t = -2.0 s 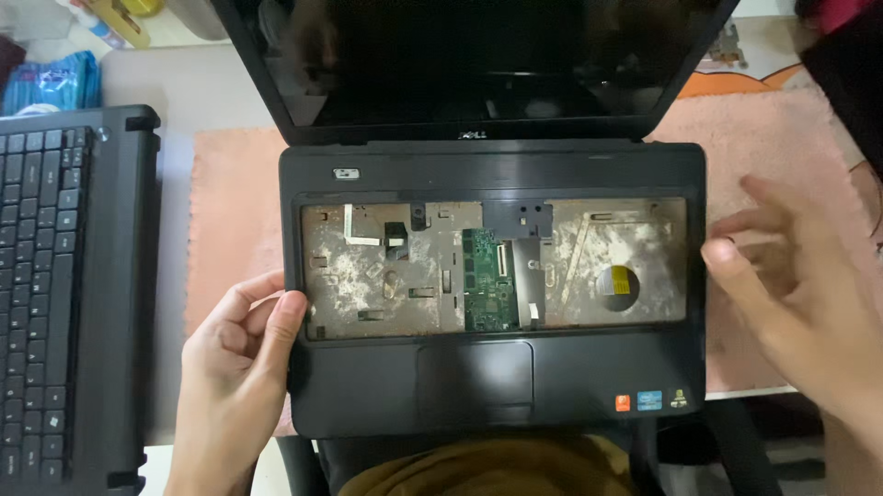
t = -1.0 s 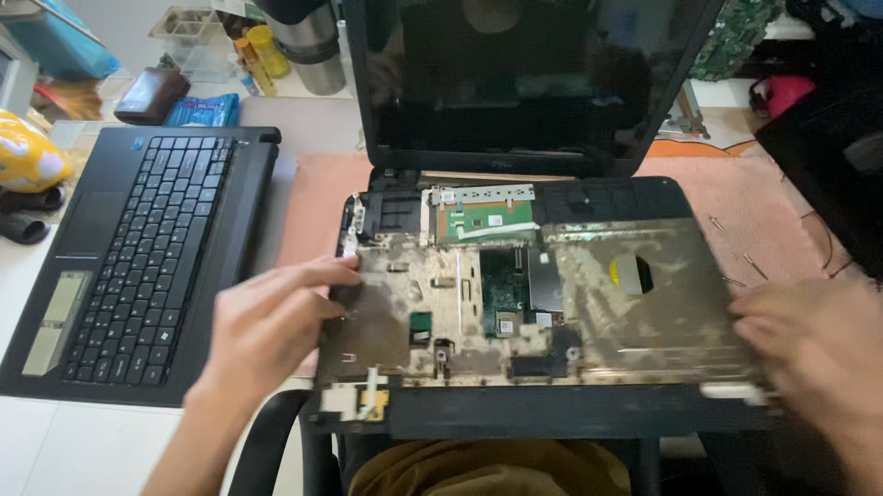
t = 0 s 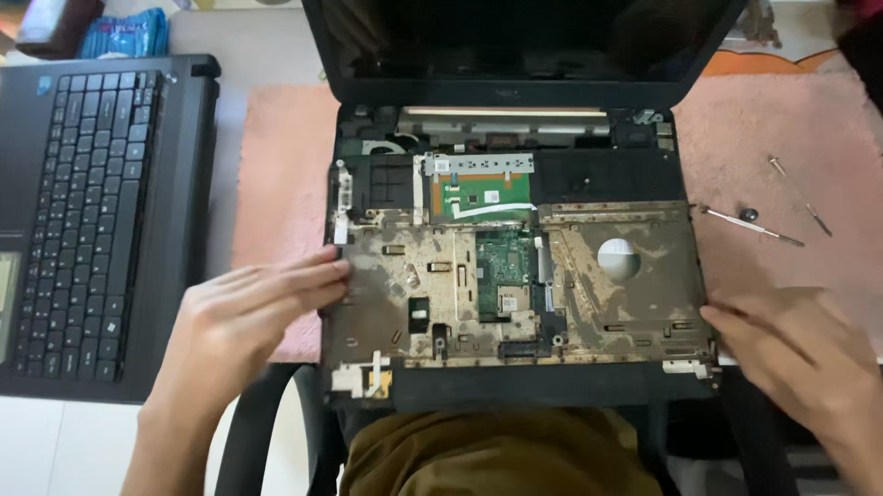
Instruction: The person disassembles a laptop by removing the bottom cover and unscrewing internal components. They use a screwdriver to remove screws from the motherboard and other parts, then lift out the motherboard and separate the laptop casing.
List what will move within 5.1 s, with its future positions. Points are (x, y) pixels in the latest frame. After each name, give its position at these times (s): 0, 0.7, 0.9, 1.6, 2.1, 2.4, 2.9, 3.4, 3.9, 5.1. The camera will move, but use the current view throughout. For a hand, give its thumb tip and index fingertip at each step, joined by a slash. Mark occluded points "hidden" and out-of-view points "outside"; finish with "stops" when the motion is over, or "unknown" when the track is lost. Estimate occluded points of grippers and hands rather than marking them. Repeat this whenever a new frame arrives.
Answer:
small silver screwdriver: (752, 226) (752, 226) (752, 226) (752, 226) (752, 226) (752, 226) (741, 206) (754, 224) (810, 209) (431, 111)
left hand: (309, 307)/(346, 305) (334, 334)/(327, 299) (324, 333)/(313, 296) (313, 280)/(312, 265) (363, 274)/(368, 257) (370, 265)/(377, 263) (394, 273)/(398, 270) (378, 287)/(388, 285) (367, 287)/(379, 284) (429, 213)/(419, 205)
right hand: (724, 339)/(712, 315) (703, 288)/(696, 260) (751, 271)/(749, 252) (791, 215)/(779, 208) (710, 196)/(712, 196) (795, 183)/(802, 185) (740, 225)/(743, 231) (743, 224)/(738, 240) (792, 196)/(786, 221) (484, 128)/(493, 109)

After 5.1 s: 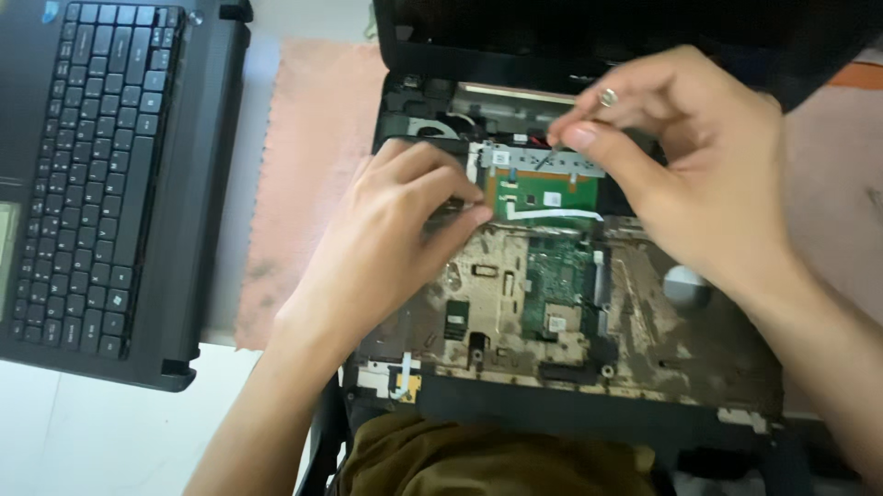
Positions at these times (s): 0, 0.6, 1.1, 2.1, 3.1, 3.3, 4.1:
small silver screwdriver: (577, 130) (511, 77) (500, 86) (493, 92) (483, 88) (496, 90) (500, 85)
left hand: (488, 222)/(477, 211) (480, 177)/(478, 152) (474, 172)/(479, 157) (473, 167)/(471, 146) (461, 162)/(458, 149) stops
right hand: (573, 131)/(592, 110) (509, 90)/(520, 67) (497, 101)/(508, 77) (491, 108)/(504, 55) (502, 84)/(479, 43) (491, 96)/(494, 56) (512, 89)/(499, 38)

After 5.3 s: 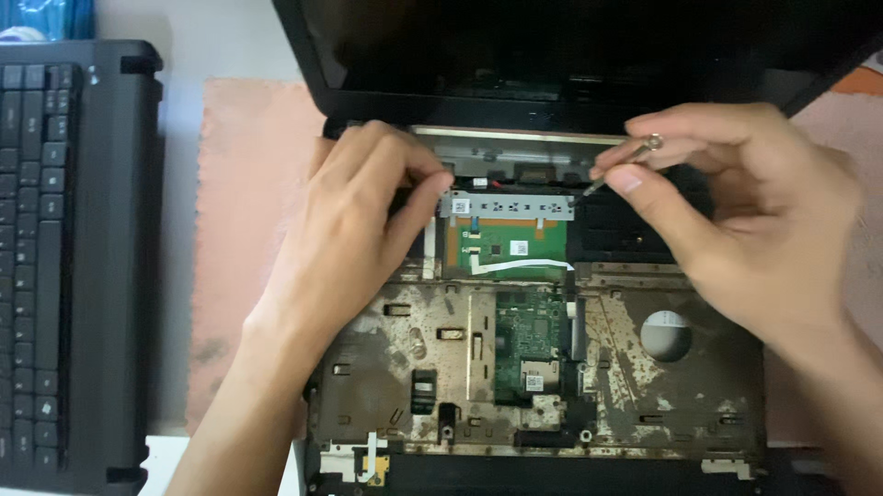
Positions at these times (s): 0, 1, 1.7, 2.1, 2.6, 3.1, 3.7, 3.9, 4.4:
small silver screwdriver: (621, 165) (617, 178) (595, 188) (617, 172) (623, 168) (615, 171) (609, 177) (610, 178) (620, 177)
left hand: (443, 186)/(429, 189) (429, 182)/(432, 175) (447, 194)/(428, 190) (442, 188)/(431, 186) (434, 182)/(440, 176) (432, 182)/(438, 175) (489, 258)/(476, 255) (479, 252)/(477, 265) (454, 237)/(459, 238)
right hand: (617, 177)/(641, 132) (627, 172)/(624, 131) (599, 183)/(615, 147) (602, 196)/(620, 125) (635, 171)/(651, 116) (626, 168)/(640, 122) (628, 177)/(628, 133) (630, 177)/(622, 134) (640, 172)/(633, 134)

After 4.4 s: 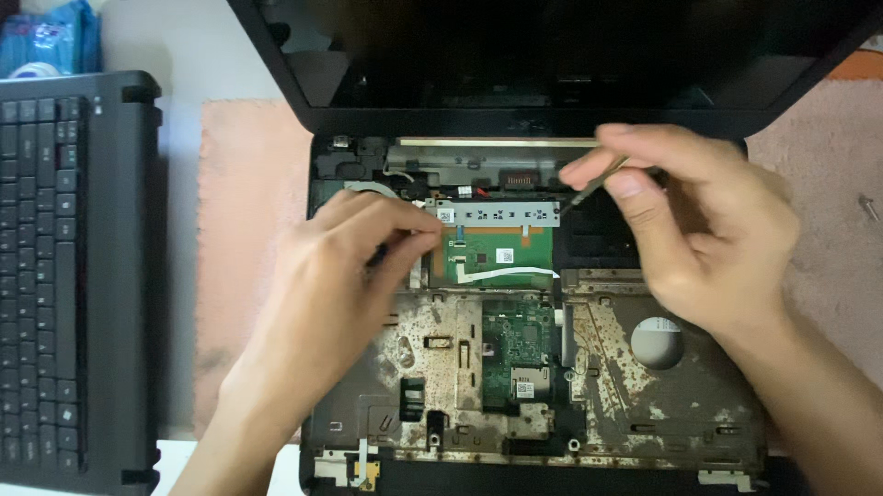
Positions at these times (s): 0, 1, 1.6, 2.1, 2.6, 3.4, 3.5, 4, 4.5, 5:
small silver screwdriver: (596, 183) (637, 167) (619, 182) (604, 196) (605, 191) (636, 180) (607, 152) (509, 188) (491, 177) (504, 170)
left hand: (433, 247)/(439, 248) (516, 220)/(533, 225) (555, 227)/(543, 216) (549, 224)/(549, 233) (554, 221)/(551, 225) (504, 176)/(502, 175) (435, 176)/(439, 170) (358, 247)/(359, 235) (321, 258)/(343, 239) (298, 247)/(328, 231)
right hand: (615, 178)/(606, 139) (643, 166)/(665, 117) (623, 178)/(639, 132) (613, 190)/(615, 152) (616, 191)/(619, 138) (680, 178)/(642, 150) (639, 193)/(578, 183) (502, 241)/(486, 206) (503, 245)/(498, 202) (502, 241)/(509, 203)

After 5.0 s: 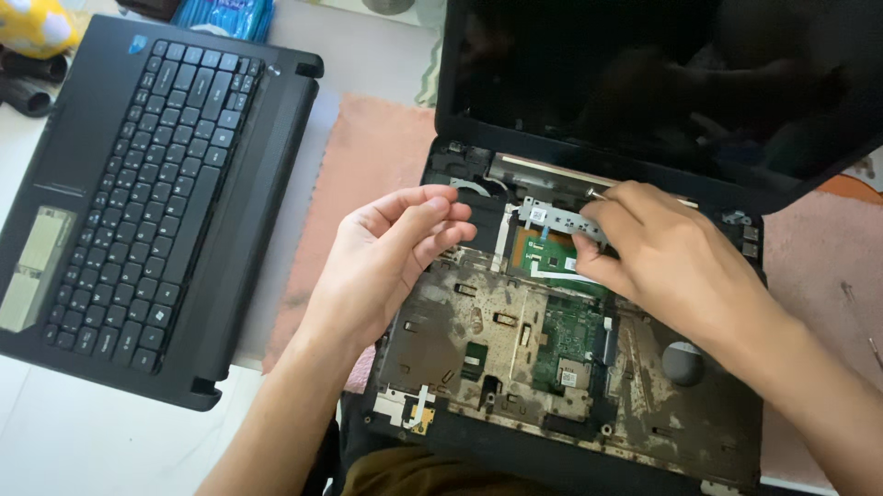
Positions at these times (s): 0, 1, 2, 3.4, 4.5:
small silver screwdriver: (596, 194) hidden (631, 281) (651, 265) (600, 225)
silver touchpad button bracket: (566, 222) (822, 330) (807, 336) stops
left hand: (440, 209)/(456, 205) (460, 243)/(478, 206) (537, 246)/(523, 253) (513, 250)/(496, 267) (529, 295)/(519, 260)
right hand: (580, 250)/(593, 221) (850, 373)/(851, 371) (626, 322)/(605, 292) (639, 300)/(634, 269) (591, 286)/(597, 281)

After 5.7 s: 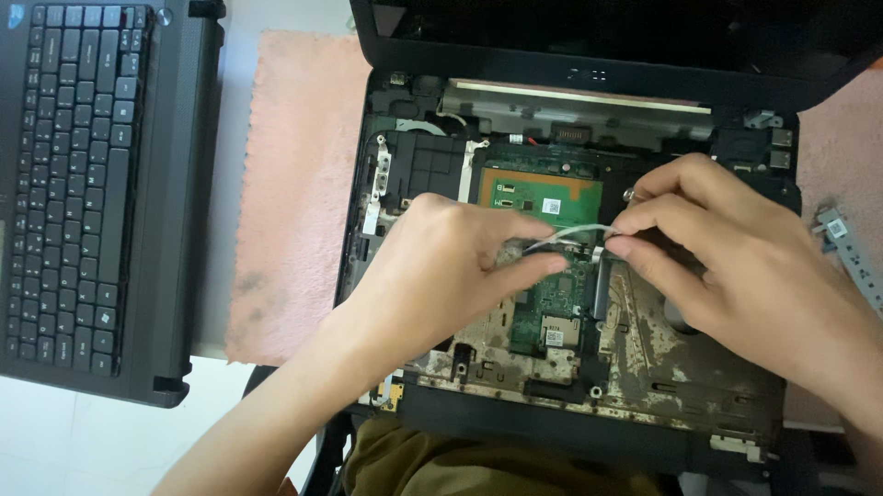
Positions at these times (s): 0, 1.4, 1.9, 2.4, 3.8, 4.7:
small silver screwdriver: (631, 196) outside outside (387, 463) (345, 476) (391, 430)
white touchpad ribbon cable: (573, 230) hidden outside hidden hidden hidden
left hand: (561, 274)/(554, 236) (389, 230)/(393, 155) (323, 231)/(313, 147) (280, 218)/(288, 141) (310, 237)/(313, 142) (393, 432)/(407, 436)
right hand: (628, 260)/(620, 235) outside outside/(868, 253) (403, 475)/(400, 463) (345, 490)/(335, 470) (380, 464)/(421, 454)

